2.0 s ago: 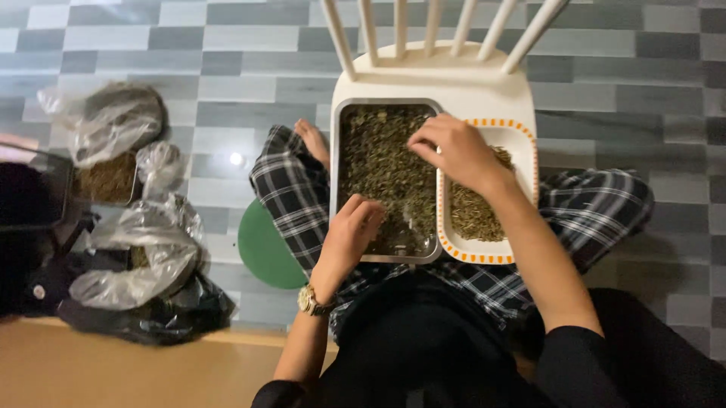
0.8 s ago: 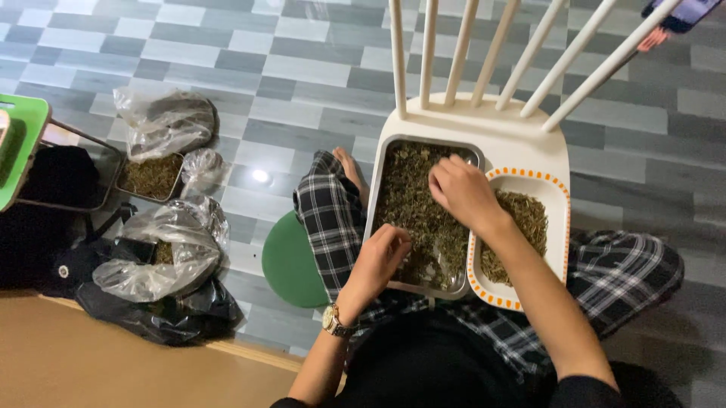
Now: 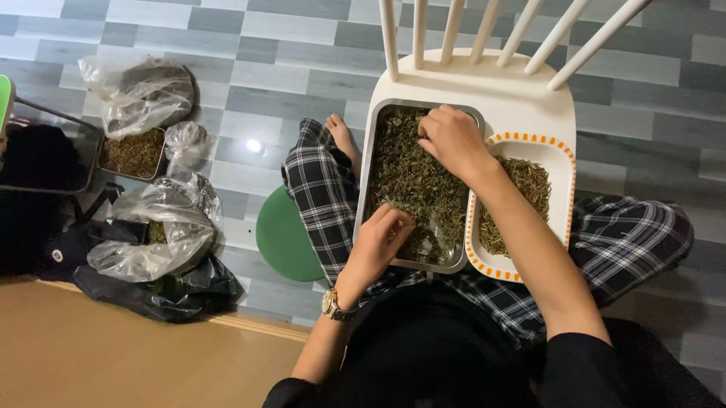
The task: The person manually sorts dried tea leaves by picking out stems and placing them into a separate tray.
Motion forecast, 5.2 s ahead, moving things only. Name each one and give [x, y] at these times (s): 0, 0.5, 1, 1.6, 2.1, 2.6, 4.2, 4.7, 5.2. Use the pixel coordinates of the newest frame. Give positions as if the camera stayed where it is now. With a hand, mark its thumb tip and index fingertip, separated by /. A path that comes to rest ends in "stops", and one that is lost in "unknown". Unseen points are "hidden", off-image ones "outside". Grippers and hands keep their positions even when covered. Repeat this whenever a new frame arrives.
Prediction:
small pinch of tea stems: hidden hidden hidden [424, 225] [455, 233] [496, 230] hidden hidden hidden
left hand: [412, 230]/[409, 224] [407, 229]/[403, 224] [410, 233]/[408, 226] [417, 232]/[414, 225] [448, 245]/[448, 237] [420, 229]/[426, 175] [421, 207]/[421, 200] [420, 207]/[419, 201] [423, 205]/[420, 193]
right hand: [422, 144]/[427, 134] [424, 144]/[432, 133] [424, 144]/[430, 141] [425, 227]/[431, 215] [450, 242]/[458, 235] [495, 237]/[499, 229] outside unknown

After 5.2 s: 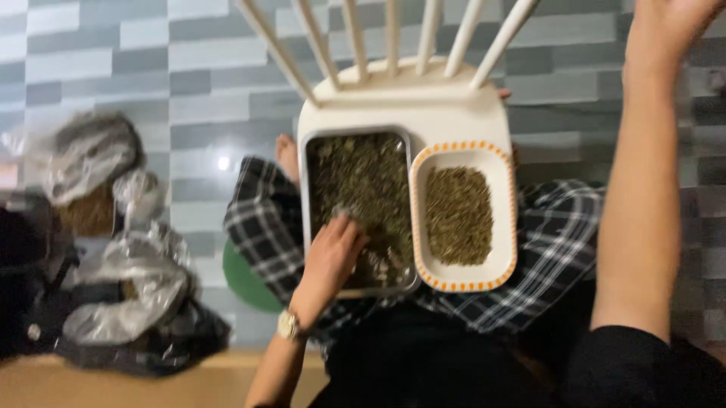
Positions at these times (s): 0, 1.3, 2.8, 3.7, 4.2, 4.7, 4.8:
left hand: [364, 241]/[356, 230] [347, 229]/[349, 212] [363, 260]/[359, 256] [360, 283]/[361, 269] [356, 284]/[350, 277] [357, 278]/[346, 278] [358, 277]/[345, 279]
right hand: [623, 23]/[628, 22] [384, 235]/[379, 224] [373, 259]/[373, 249] [449, 266]/[460, 266] [534, 55]/[560, 31] [531, 5]/outside [534, 9]/outside

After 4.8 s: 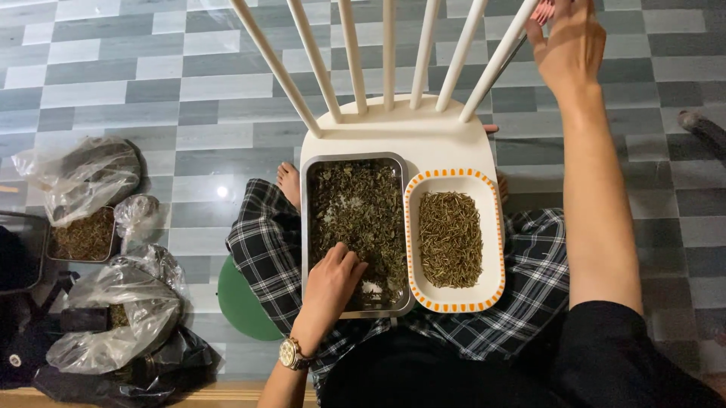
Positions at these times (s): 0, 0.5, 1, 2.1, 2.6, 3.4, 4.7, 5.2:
left hand: [365, 267]/[353, 268] [355, 266]/[357, 258] [360, 262]/[363, 244] [366, 279]/[356, 256] [361, 271]/[360, 256] [366, 268]/[363, 255] [367, 264]/[363, 260] [365, 270]/[356, 247]
right hand: [535, 29]/outside [547, 32]/outside [398, 264]/[398, 237] [384, 274]/[382, 250] [384, 273]/[374, 244] [376, 265]/[375, 254] [377, 264]/[378, 254] [381, 259]/[380, 226]

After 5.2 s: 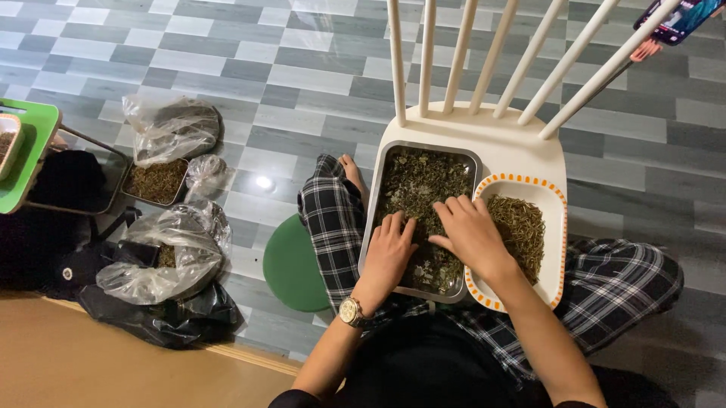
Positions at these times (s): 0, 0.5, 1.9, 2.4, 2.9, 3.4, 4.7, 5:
left hand: [415, 246]/[412, 221] [409, 238]/[410, 229] [426, 233]/[425, 226] [396, 204]/[387, 207] [390, 202]/[387, 198] [343, 193]/[342, 201] [321, 164]/[316, 174] [314, 165]/[311, 175]
right hand: [431, 239]/[437, 208] [429, 238]/[427, 225] [452, 243]/[454, 233] [637, 243]/[659, 251] [647, 279]/[652, 305] [678, 236]/[675, 255] [634, 208]/[635, 220] [614, 209]/[626, 217]

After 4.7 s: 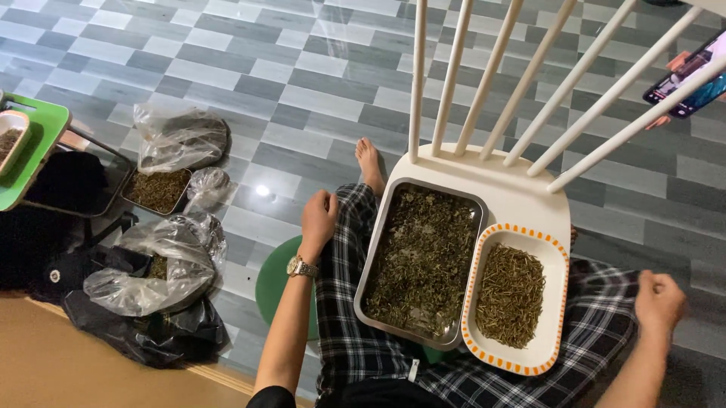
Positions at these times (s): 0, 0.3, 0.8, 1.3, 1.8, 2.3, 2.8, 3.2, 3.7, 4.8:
left hand: [336, 194]/[329, 203] [329, 195]/[325, 204] [312, 208]/[310, 213] [324, 204]/[323, 210] [326, 203]/[324, 212] [326, 202]/[325, 210] [327, 203]/[325, 208] [348, 210]/[344, 208] [375, 221]/[372, 212] [404, 279]/[424, 257]
right hand: [644, 275]/[644, 286] [625, 274]/[636, 284] [603, 263]/[615, 270] [604, 265]/[617, 272] [604, 265]/[618, 273] [606, 265]/[620, 274] [607, 259]/[620, 265] [586, 271]/[588, 262] [600, 284]/[604, 278] [432, 311]/[442, 278]

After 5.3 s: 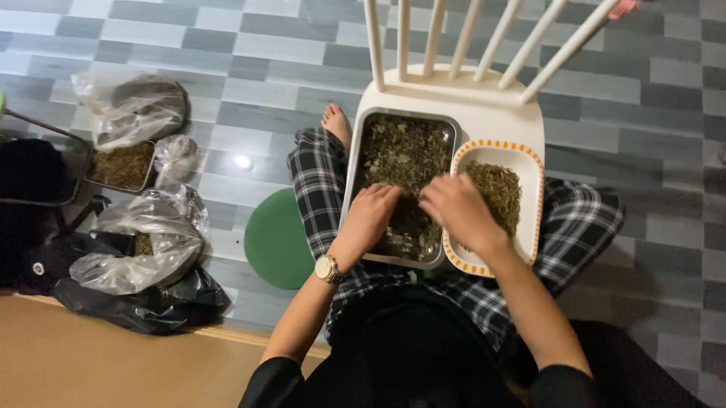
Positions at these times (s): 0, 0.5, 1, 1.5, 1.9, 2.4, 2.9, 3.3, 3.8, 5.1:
small pinch of tea stems: hidden hidden hidden hidden hidden hidden hidden hidden [379, 136] [502, 219]
left hand: [392, 206]/[399, 192] [410, 228]/[416, 199] [408, 228]/[413, 201] [407, 228]/[411, 202] [408, 227]/[412, 202] [407, 228]/[411, 202] [408, 227]/[412, 200] [407, 227]/[412, 199] [406, 227]/[410, 199] [408, 188]/[417, 155]
right hand: [422, 208]/[423, 197] [431, 154]/[437, 146] [426, 152]/[431, 145] [405, 143]/[404, 123] [405, 150]/[407, 141] [401, 167]/[394, 150] [391, 147]/[395, 137] [383, 137]/[387, 135] [384, 138]/[387, 131] [501, 225]/[505, 216]

